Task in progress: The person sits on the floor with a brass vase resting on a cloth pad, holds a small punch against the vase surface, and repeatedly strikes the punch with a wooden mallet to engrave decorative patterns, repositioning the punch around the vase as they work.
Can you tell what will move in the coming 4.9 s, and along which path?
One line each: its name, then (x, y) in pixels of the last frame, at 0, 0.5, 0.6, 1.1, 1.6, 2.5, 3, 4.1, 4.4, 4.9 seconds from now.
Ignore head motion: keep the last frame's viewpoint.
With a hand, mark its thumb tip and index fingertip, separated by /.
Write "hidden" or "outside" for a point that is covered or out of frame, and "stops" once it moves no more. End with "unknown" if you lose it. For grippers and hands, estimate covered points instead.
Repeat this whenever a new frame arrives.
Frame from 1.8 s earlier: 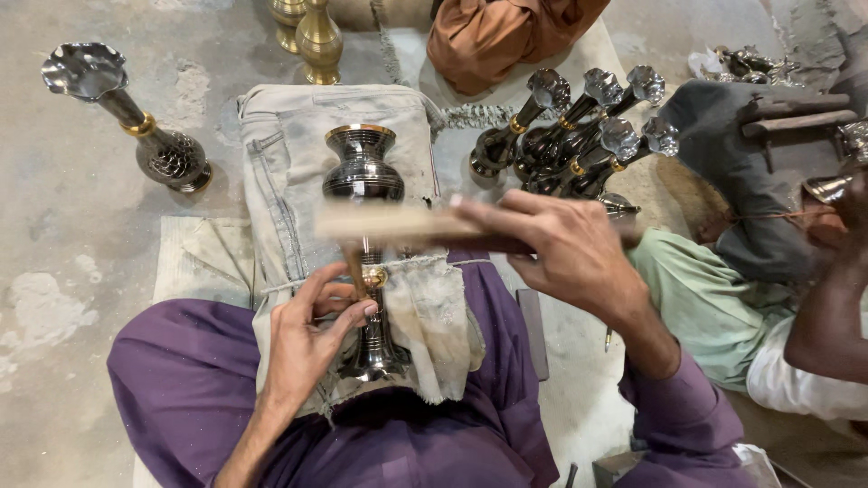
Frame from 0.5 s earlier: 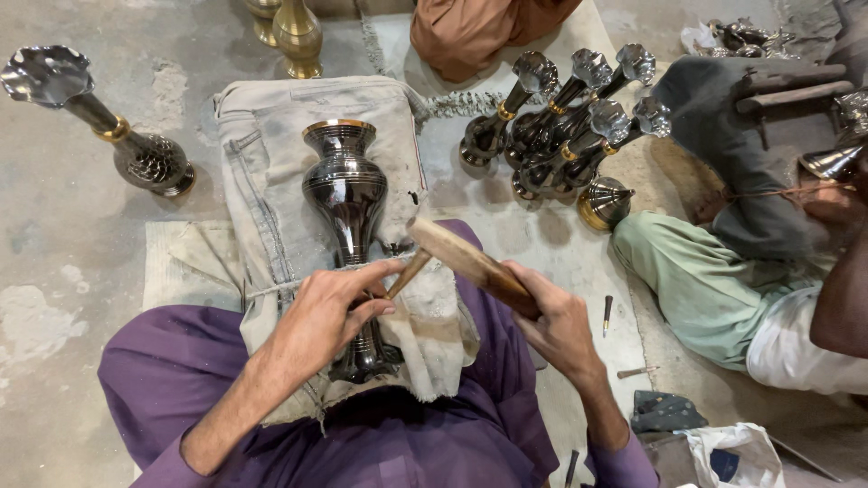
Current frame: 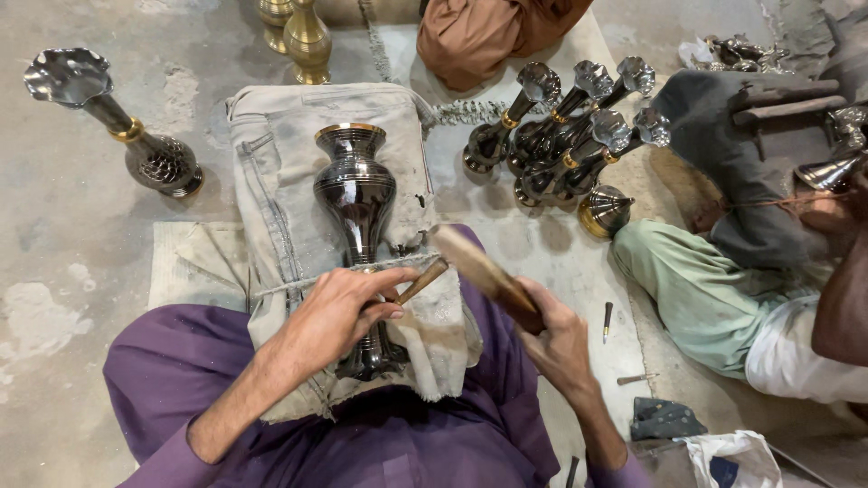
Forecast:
wooden mallet stick: (494, 282) (520, 302) (547, 293) (508, 322) (515, 311) (544, 253) (527, 258) (452, 214) (448, 213) (481, 240)
small engraving punch: (419, 285) (429, 302) (431, 305) (427, 319) (428, 319) (401, 289) (398, 291) (342, 296) (348, 295) (395, 291)
left hand: (400, 311)/(413, 270) (401, 322)/(427, 286) (401, 325)/(426, 290) (401, 333)/(431, 301) (400, 333)/(427, 302) (390, 320)/(400, 274) (386, 322)/(391, 275) (362, 320)/(337, 284) (367, 320)/(341, 284) (385, 326)/(385, 277)
right hand: (518, 321)/(518, 282) (516, 326)/(522, 302) (523, 334)/(528, 303) (528, 330)/(533, 312) (543, 324)/(545, 300) (550, 295)/(559, 244) (555, 269)/(520, 219) (490, 212)/(409, 180) (490, 220)/(417, 181) (512, 278)/(504, 232)

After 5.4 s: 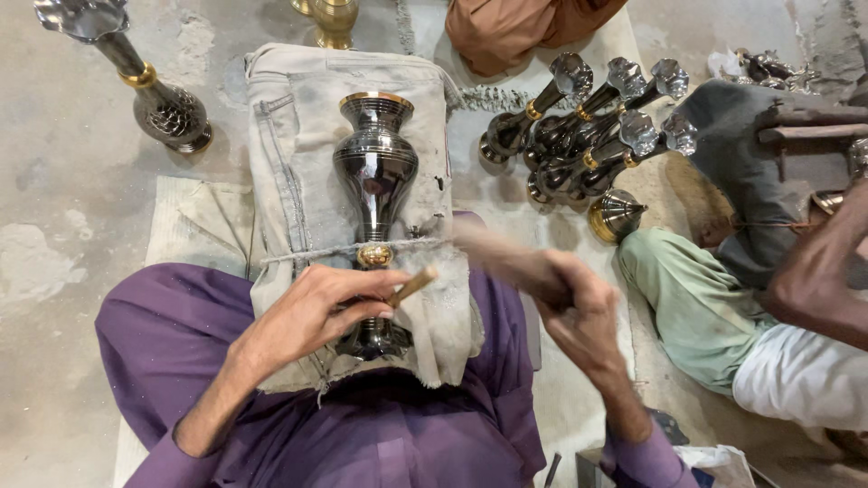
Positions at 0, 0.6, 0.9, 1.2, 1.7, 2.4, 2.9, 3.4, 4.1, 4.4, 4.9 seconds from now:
wooden mallet stick: (523, 267) (368, 350) (355, 332) (319, 392) (358, 360) (553, 247) (458, 179) (495, 181) (489, 176) (461, 154) (475, 183)
small engraving punch: (410, 289) (306, 257) (307, 247) (290, 247) (289, 253) (319, 228) (354, 217) (356, 223) (353, 224) (349, 225) (352, 235)
left hand: (388, 314)/(406, 275) (343, 275)/(314, 251) (345, 265)/(309, 243) (325, 260)/(289, 239) (328, 266)/(295, 244) (340, 264)/(310, 223) (359, 255)/(342, 208) (364, 256)/(346, 208) (363, 261)/(343, 217) (361, 264)/(341, 222) (366, 272)/(343, 228)
right hand: (534, 287)/(538, 254) (410, 381)/(406, 337) (410, 353)/(403, 318) (383, 372)/(363, 348) (406, 369)/(395, 333) (462, 292)/(486, 273) (480, 246)/(491, 184) (524, 200)/(487, 150) (519, 200)/(477, 146) (508, 201)/(471, 127) (510, 201)/(467, 153)

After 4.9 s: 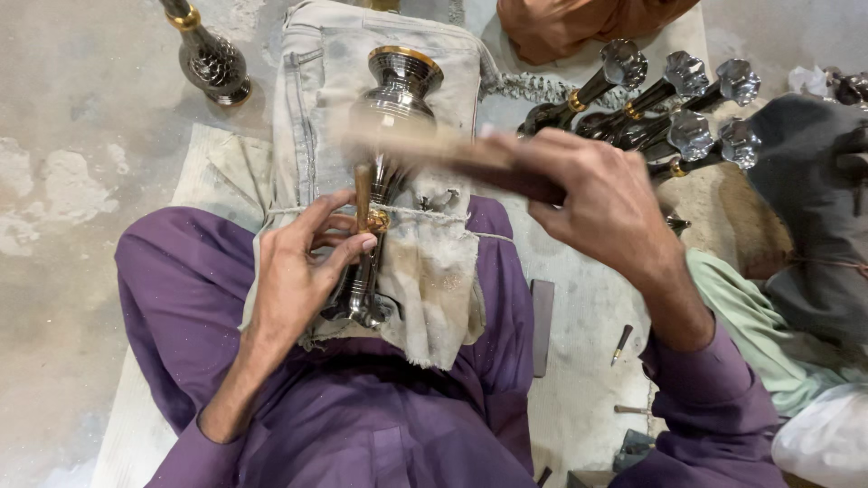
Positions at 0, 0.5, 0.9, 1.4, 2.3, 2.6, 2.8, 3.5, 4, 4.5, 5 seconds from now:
wooden mallet stick: (495, 164) (502, 184) (474, 171) (496, 198) (460, 120) (485, 146) (477, 124) (534, 190) (510, 208) (477, 111) (463, 105)
small engraving punch: (362, 201) (358, 216) (363, 228) (364, 238) (344, 196) (352, 194) (366, 195) (414, 213) (355, 186) (348, 188) (339, 196)
left hand: (370, 240)/(354, 192) (369, 253)/(349, 206) (365, 261)/(354, 222) (366, 268)/(349, 231) (363, 228)/(337, 187) (364, 228)/(345, 185) (371, 233)/(355, 186) (393, 246)/(409, 198) (365, 227)/(350, 180) (364, 228)/(343, 183) (362, 230)/(336, 192)
right hand: (530, 189)/(491, 130) (541, 206)/(489, 146) (526, 213)/(503, 147) (533, 231)/(518, 172) (522, 185)/(494, 100) (526, 184)/(488, 115) (534, 191)/(512, 101) (532, 257)/(553, 193) (546, 249)/(538, 190) (534, 160)/(516, 91) (506, 119)/(437, 61)

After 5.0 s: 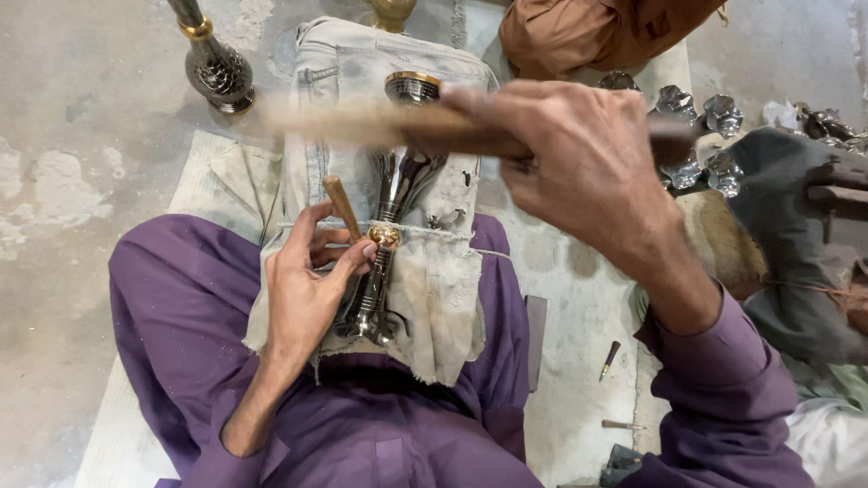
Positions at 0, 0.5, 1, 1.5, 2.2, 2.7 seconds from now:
wooden mallet stick: (475, 130) (432, 158) (419, 197) (410, 201) (488, 197) (493, 210)
small engraving punch: (345, 210) (325, 238) (326, 256) (332, 252) (350, 234) (381, 229)
left hand: (367, 244)/(342, 206) (357, 256)/(324, 235) (359, 260)/(326, 249) (362, 262)/(331, 252) (368, 257)/(344, 225) (381, 262)/(374, 217)
right hand: (515, 145)/(453, 89) (474, 156)/(410, 110) (434, 192)/(372, 150) (437, 193)/(405, 147) (505, 195)/(467, 159) (521, 230)/(506, 179)

